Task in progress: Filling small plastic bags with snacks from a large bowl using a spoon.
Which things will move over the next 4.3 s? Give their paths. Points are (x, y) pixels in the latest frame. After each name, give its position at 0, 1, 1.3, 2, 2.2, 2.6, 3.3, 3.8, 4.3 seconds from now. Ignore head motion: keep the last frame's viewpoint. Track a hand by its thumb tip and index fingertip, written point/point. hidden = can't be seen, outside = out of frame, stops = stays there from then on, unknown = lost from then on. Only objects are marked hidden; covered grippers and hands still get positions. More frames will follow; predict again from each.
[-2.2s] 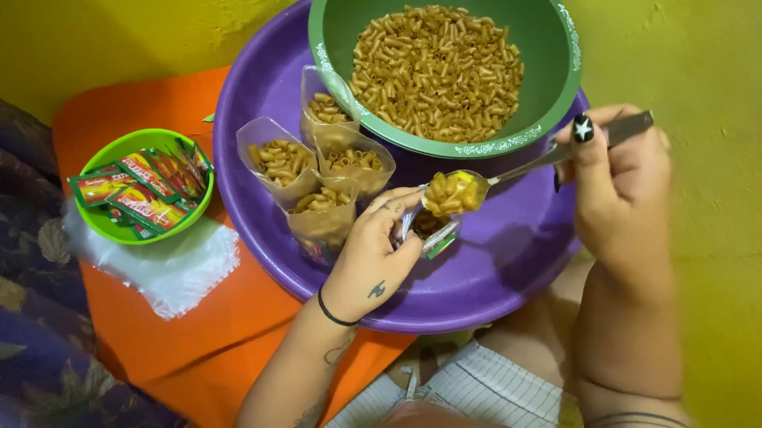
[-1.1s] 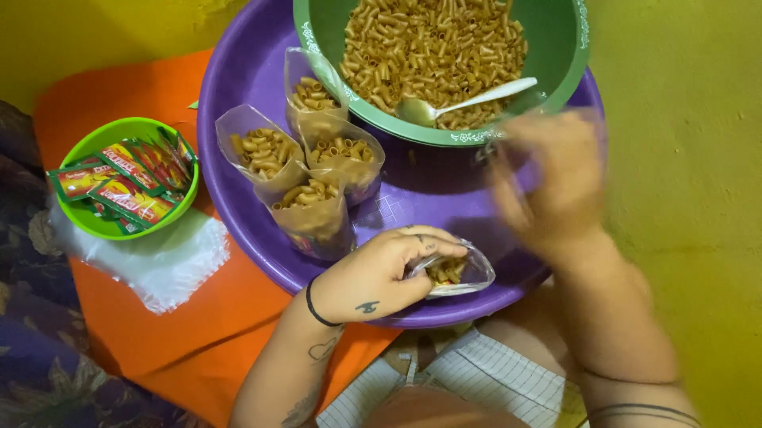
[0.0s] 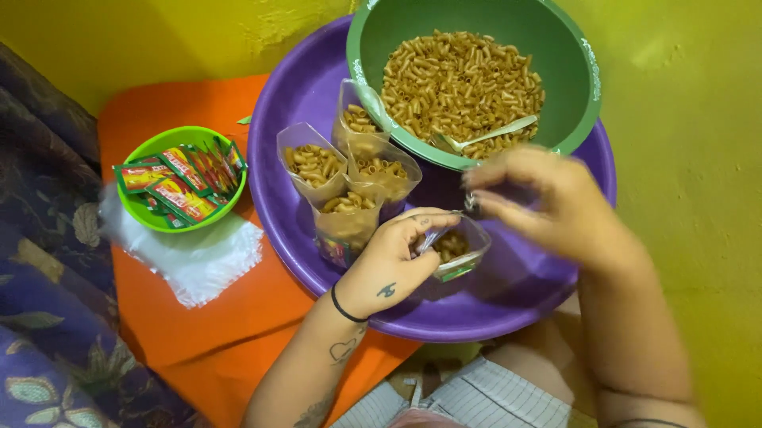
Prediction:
metal spoon: (486, 136) (486, 124) (519, 109) (524, 113) (506, 126) (523, 104) (492, 90) (535, 121) (543, 195)
right hand: (482, 205)/(476, 184) (460, 143)/(462, 137) (505, 137)/(500, 117) (496, 139)/(512, 134) (499, 141)/(515, 146) (507, 101)/(509, 85) (508, 63)/(490, 84) (562, 86)/(545, 110) (546, 173)/(530, 199)

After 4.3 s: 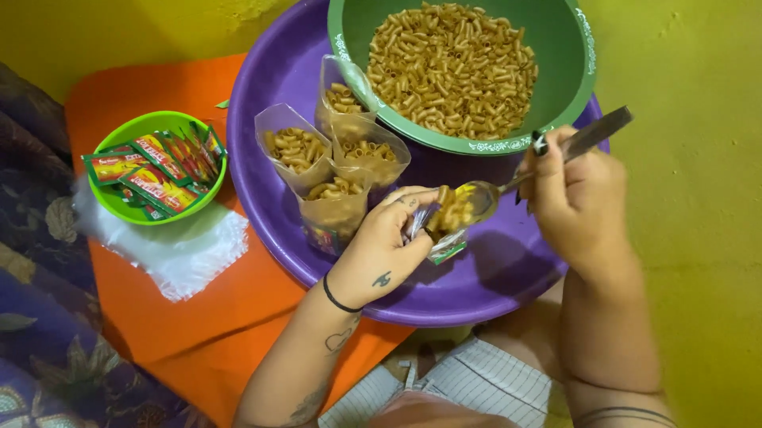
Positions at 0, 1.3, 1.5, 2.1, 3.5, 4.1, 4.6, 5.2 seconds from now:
metal spoon: (539, 170) (500, 230) (495, 235) (498, 239) (484, 240) (513, 191) (513, 220) (543, 208)
small clear plastic snack bag: (441, 232) (439, 216) (446, 224) (444, 231) (439, 233) (455, 241) (454, 239) (457, 232)
left hand: (424, 238)/(440, 199) (441, 256)/(417, 176) (453, 262)/(417, 175) (437, 258)/(417, 172) (439, 257)/(411, 177) (430, 280)/(422, 182) (456, 276)/(436, 198) (431, 245)/(435, 215)
right hand: (543, 148)/(525, 175) (482, 235)/(472, 231) (476, 236)/(475, 236) (479, 226)/(469, 228) (469, 235)/(465, 233) (506, 186)/(497, 205) (506, 226)/(486, 232) (536, 216)/(513, 219)

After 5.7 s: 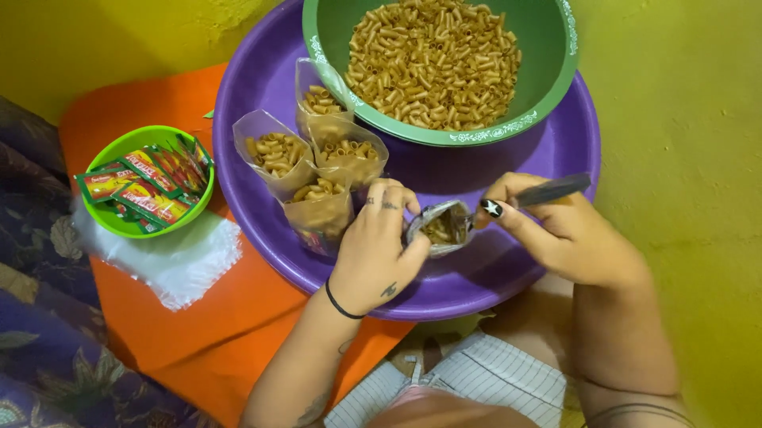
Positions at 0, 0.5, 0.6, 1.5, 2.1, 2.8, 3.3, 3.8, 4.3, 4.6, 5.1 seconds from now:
metal spoon: (506, 206) (512, 202) (511, 201) (493, 214) (474, 217) (466, 52) (511, 35) (547, 153) (471, 248) (472, 224) (465, 220)
small clear plastic snack bag: (441, 229) (436, 221) (438, 221) (434, 216) (436, 214) (441, 216) (439, 214) (436, 214) (438, 220) (435, 228) (439, 232)
left hand: (421, 239)/(414, 207) (420, 256)/(409, 176) (442, 259)/(407, 175) (419, 246)/(406, 173) (422, 249)/(407, 174) (435, 259)/(408, 171) (438, 259)/(402, 171) (435, 256)/(398, 169) (428, 258)/(405, 169) (423, 256)/(408, 170) (423, 270)/(416, 173)
right hand: (505, 211)/(486, 215) (493, 204)/(490, 219) (499, 210)/(485, 211) (469, 217)/(462, 204) (465, 225)/(457, 215) (468, 52)/(464, 59) (514, 19)/(500, 34) (531, 150)/(524, 140) (463, 238)/(453, 232) (473, 219)/(460, 217) (468, 220)/(458, 219)

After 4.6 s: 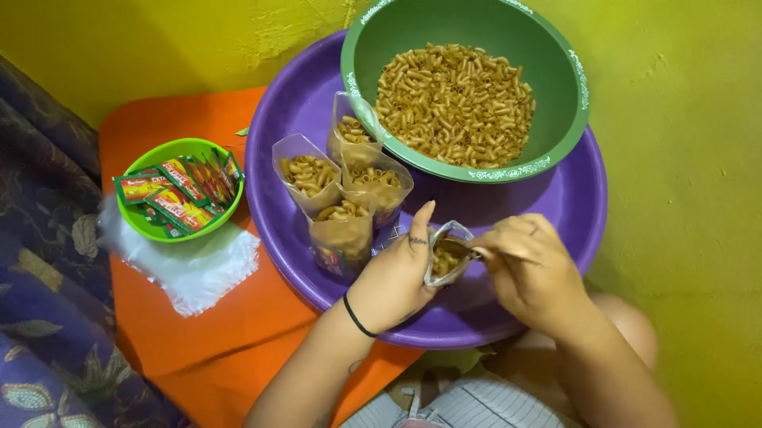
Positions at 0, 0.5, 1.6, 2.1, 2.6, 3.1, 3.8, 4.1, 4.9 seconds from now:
metal spoon: (486, 253) (478, 249) (491, 242) (485, 245) (486, 242) (483, 238) (472, 248) (479, 259) (479, 246)
left hand: (434, 281)/(426, 198) (433, 294)/(433, 202) (430, 294)/(433, 201) (424, 288)/(431, 202) (425, 287)/(431, 198) (437, 292)/(430, 204) (438, 279)/(445, 234) (448, 280)/(446, 237) (439, 274)/(446, 224)
right hand: (486, 249)/(474, 245) (481, 249)/(472, 248) (494, 241)/(485, 242) (483, 238)/(477, 240) (480, 233)/(475, 236) (481, 230)/(476, 232) (469, 241)/(467, 242) (473, 249)/(474, 252) (483, 239)/(479, 237)

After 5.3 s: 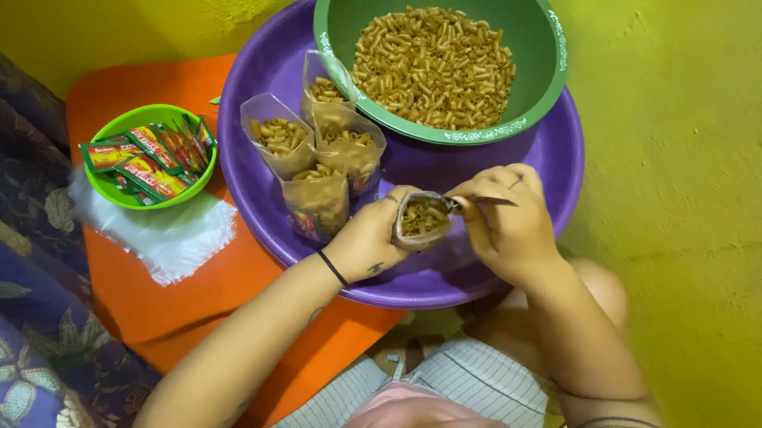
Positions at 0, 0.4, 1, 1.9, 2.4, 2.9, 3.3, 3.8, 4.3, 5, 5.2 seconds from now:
metal spoon: (462, 203) (460, 206) (448, 216) (440, 218) (527, 104) (466, 61) (478, 57) (526, 76) (497, 182) (460, 211) (446, 222)
left hand: (426, 244)/(427, 195) (424, 245)/(429, 191) (417, 248)/(429, 206) (430, 242)/(425, 189) (435, 253)/(420, 184) (430, 262)/(421, 181) (429, 261)/(416, 178) (427, 260)/(414, 179) (431, 264)/(422, 178) (426, 252)/(423, 176) (428, 261)/(417, 173)
right hand: (461, 195)/(454, 198) (463, 199)/(457, 200) (453, 206)/(449, 211) (441, 207)/(437, 206) (519, 90)/(505, 100) (470, 57)/(463, 72) (489, 41)/(474, 53) (528, 57)/(515, 70) (501, 169)/(492, 173) (458, 204)/(456, 207) (444, 213)/(440, 216)

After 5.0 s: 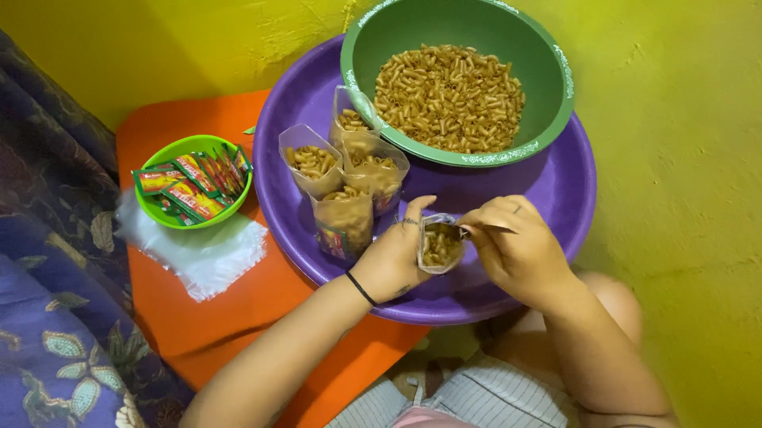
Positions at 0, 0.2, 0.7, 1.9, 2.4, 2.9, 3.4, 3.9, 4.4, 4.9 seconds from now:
metal spoon: (470, 228) (457, 238) (454, 233) (454, 237) (466, 245) (459, 239) (485, 234) (462, 257) (487, 225) (473, 252)
right hand: (468, 222)/(467, 224) (456, 230)/(452, 233) (455, 227)/(452, 226) (458, 232)/(455, 234) (465, 234)/(465, 236) (459, 230)/(460, 237) (477, 227)/(471, 227) (451, 245)/(455, 250) (479, 221)/(478, 224) (461, 238)/(456, 238)

